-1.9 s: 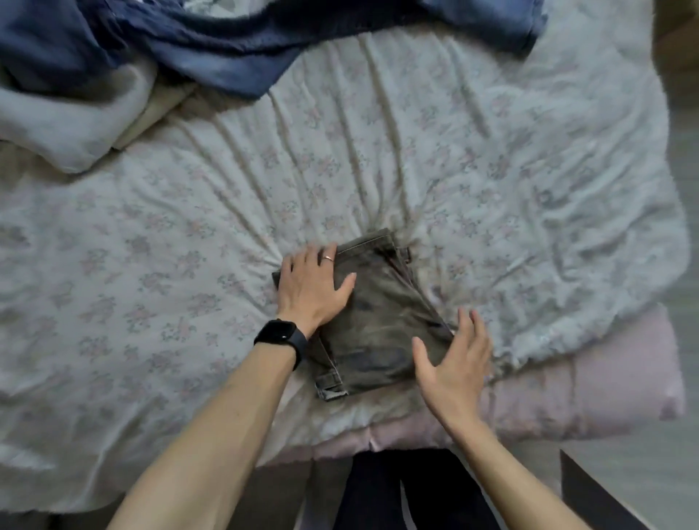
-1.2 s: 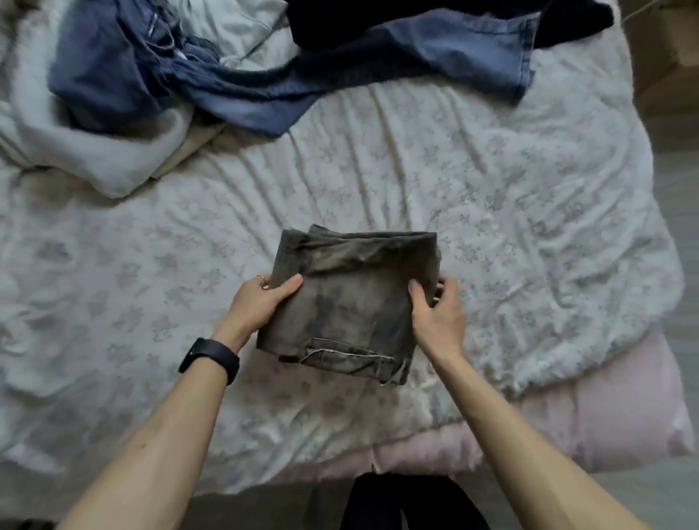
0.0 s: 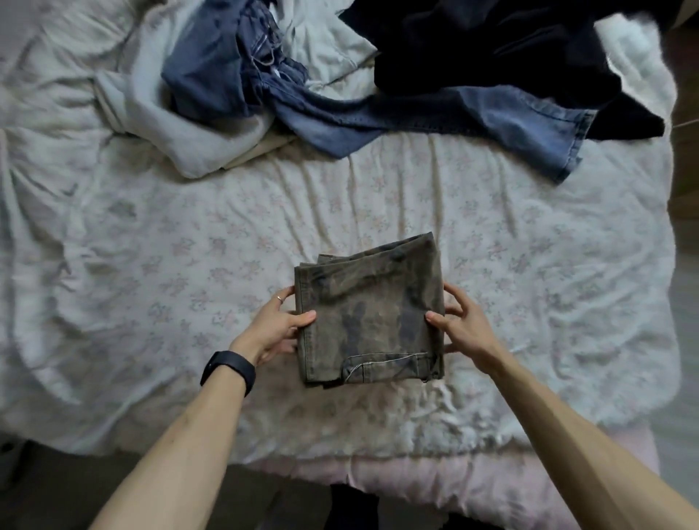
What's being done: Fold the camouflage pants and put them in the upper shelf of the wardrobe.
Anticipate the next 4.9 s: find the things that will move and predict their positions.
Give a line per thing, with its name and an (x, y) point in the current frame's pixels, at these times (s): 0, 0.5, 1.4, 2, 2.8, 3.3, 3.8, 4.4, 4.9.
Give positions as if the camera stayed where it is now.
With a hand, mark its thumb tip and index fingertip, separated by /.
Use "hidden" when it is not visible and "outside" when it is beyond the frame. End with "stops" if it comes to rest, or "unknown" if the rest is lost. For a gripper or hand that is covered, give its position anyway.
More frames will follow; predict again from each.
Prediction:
camouflage pants: (371, 313) (394, 485) hidden hidden hidden hidden hidden hidden hidden
left hand: (316, 316)/(304, 289) outside/(201, 478) unknown
right hand: (428, 312)/(433, 281) (497, 385)/(509, 334) unknown

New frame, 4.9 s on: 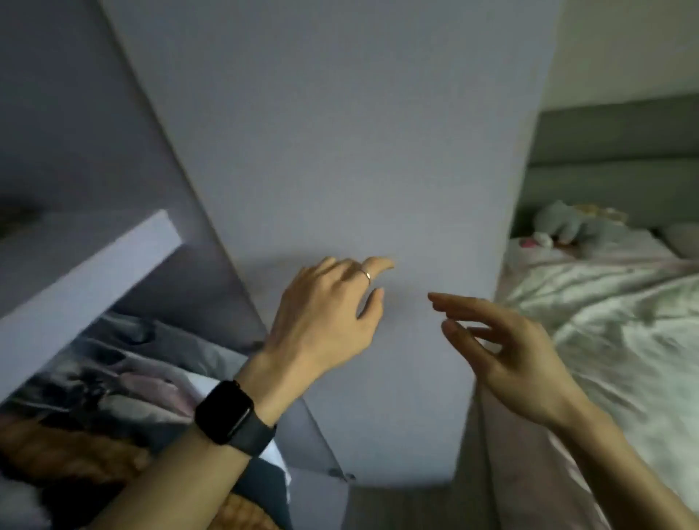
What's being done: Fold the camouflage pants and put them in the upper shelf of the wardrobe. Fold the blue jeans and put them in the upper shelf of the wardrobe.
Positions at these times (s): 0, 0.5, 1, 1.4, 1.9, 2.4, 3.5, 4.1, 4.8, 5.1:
left hand: (376, 290)/(387, 264) outside outside outside outside unknown
right hand: (444, 321)/(427, 293) outside outside outside outside unknown

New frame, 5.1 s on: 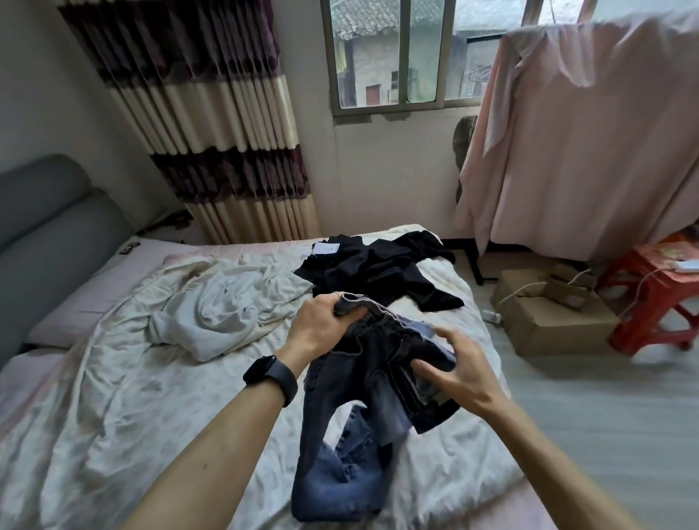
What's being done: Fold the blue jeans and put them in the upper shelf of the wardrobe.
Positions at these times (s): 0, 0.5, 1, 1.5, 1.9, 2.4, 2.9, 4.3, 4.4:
blue jeans: (366, 388) (330, 396) (310, 411) (302, 311) (319, 298) (318, 408) (365, 517) (355, 362) (355, 360)
left hand: (365, 306)/(365, 304) (300, 319)/(287, 317) (247, 343)/(240, 331) (174, 169)/(167, 166) outside outside (234, 387)/(251, 363) (308, 279)/(304, 278) (311, 285)/(306, 284)
right hand: (415, 363)/(431, 334) (418, 332)/(403, 323) (382, 328)/(385, 321) (409, 128)/(430, 135) unknown

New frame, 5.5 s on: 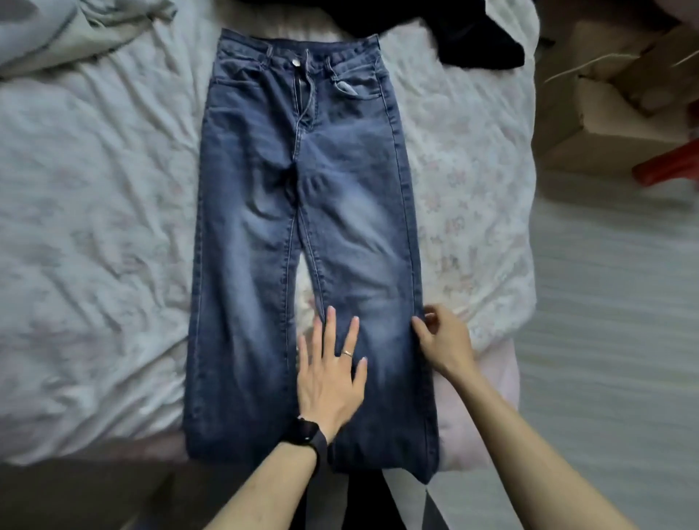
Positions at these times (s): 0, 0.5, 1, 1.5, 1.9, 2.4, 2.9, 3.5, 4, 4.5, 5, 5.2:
blue jeans: (311, 235) (315, 264) (336, 281) (278, 302) (256, 300) (257, 280) (239, 296) (263, 236) (261, 237) (266, 247) (266, 243) (267, 257)
left hand: (364, 359)/(350, 316) (448, 417)/(403, 409) (402, 467)/(397, 464) (253, 506)/(252, 495) (195, 513)/(201, 513) (191, 470)/(193, 456) (181, 277)/(181, 258) (251, 101)/(237, 109) (212, 92)/(208, 99) (203, 98)/(200, 105) (221, 98)/(198, 87) (249, 159)/(236, 117)
right hand: (413, 320)/(418, 317) (419, 343)/(421, 343) (410, 334)/(420, 320) (266, 349)/(268, 309) (205, 348)/(213, 310) (217, 384)/(221, 353) (263, 270)/(271, 245) (304, 150)/(300, 158) (316, 170)/(318, 194) (336, 178)/(326, 205) (336, 163)/(335, 171) (257, 190)/(251, 150)

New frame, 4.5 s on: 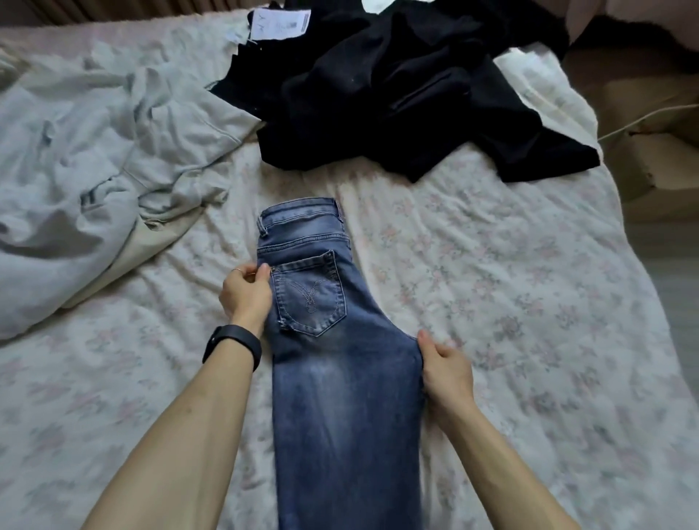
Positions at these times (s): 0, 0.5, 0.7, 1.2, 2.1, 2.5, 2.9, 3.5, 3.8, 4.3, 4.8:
blue jeans: (344, 404) (342, 394) (346, 416) (346, 416) (347, 520) outside outside outside hidden outside (338, 460)
left hand: (263, 262)/(261, 268) (283, 262)/(258, 252) (322, 328)/(304, 287) (333, 500)/(328, 450) outside outside outside outside unknown
right hand: (421, 329)/(417, 367) (425, 324)/(425, 335) (337, 370)/(326, 325) (363, 473)/(359, 423) outside outside outside outside unknown

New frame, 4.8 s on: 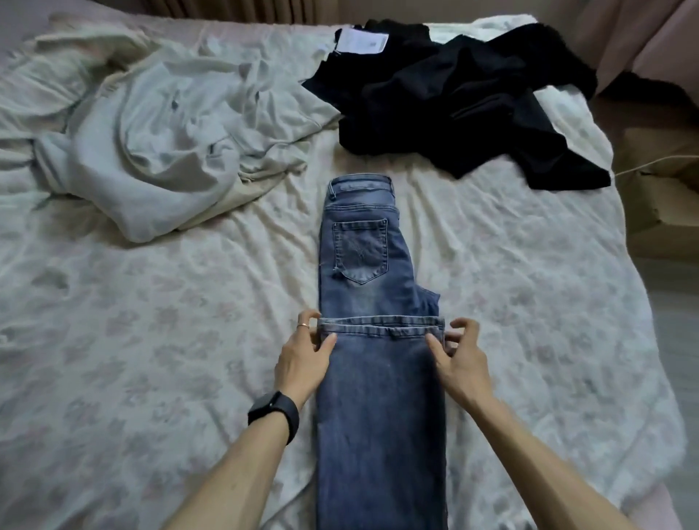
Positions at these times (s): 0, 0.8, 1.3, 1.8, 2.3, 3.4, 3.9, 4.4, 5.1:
blue jeans: (380, 366) (380, 353) (370, 298) (362, 286) (362, 286) (364, 322) (362, 314) (361, 308) (374, 460)
left hand: (333, 333)/(321, 317) (332, 321)/(326, 326) (321, 191)/(315, 195) (340, 256)/(327, 228) (334, 377)/(319, 348) (326, 429)/(310, 452) (319, 422)/(314, 383) (333, 436)/(341, 404) outside
right hand: (428, 335)/(447, 329) (427, 319)/(429, 324) (420, 192)/(420, 191) (389, 248)/(402, 228) (405, 382)/(419, 371) (419, 437)/(422, 453) (412, 413)/(428, 379) (395, 438)/(386, 404) outside

